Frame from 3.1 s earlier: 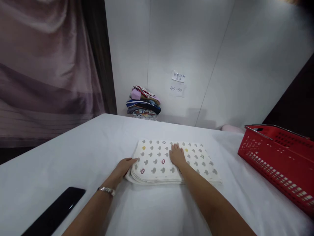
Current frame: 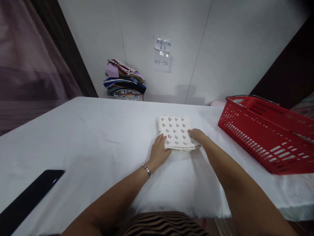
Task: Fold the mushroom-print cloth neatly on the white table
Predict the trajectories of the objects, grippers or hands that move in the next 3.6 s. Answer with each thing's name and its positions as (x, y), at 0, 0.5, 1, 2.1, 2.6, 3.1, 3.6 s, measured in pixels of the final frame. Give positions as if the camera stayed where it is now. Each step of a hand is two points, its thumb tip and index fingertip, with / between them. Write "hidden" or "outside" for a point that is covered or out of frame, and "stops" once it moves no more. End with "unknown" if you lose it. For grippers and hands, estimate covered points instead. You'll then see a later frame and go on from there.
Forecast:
mushroom-print cloth: (177, 132) (177, 133) (176, 132) (175, 133) (174, 134) (165, 142) (162, 145)
left hand: (169, 149)/(166, 137) (171, 147)/(171, 135) (171, 144)/(164, 134) (164, 145)/(158, 135) (160, 150)/(162, 140) (139, 148)/(146, 138) (137, 149)/(145, 139)

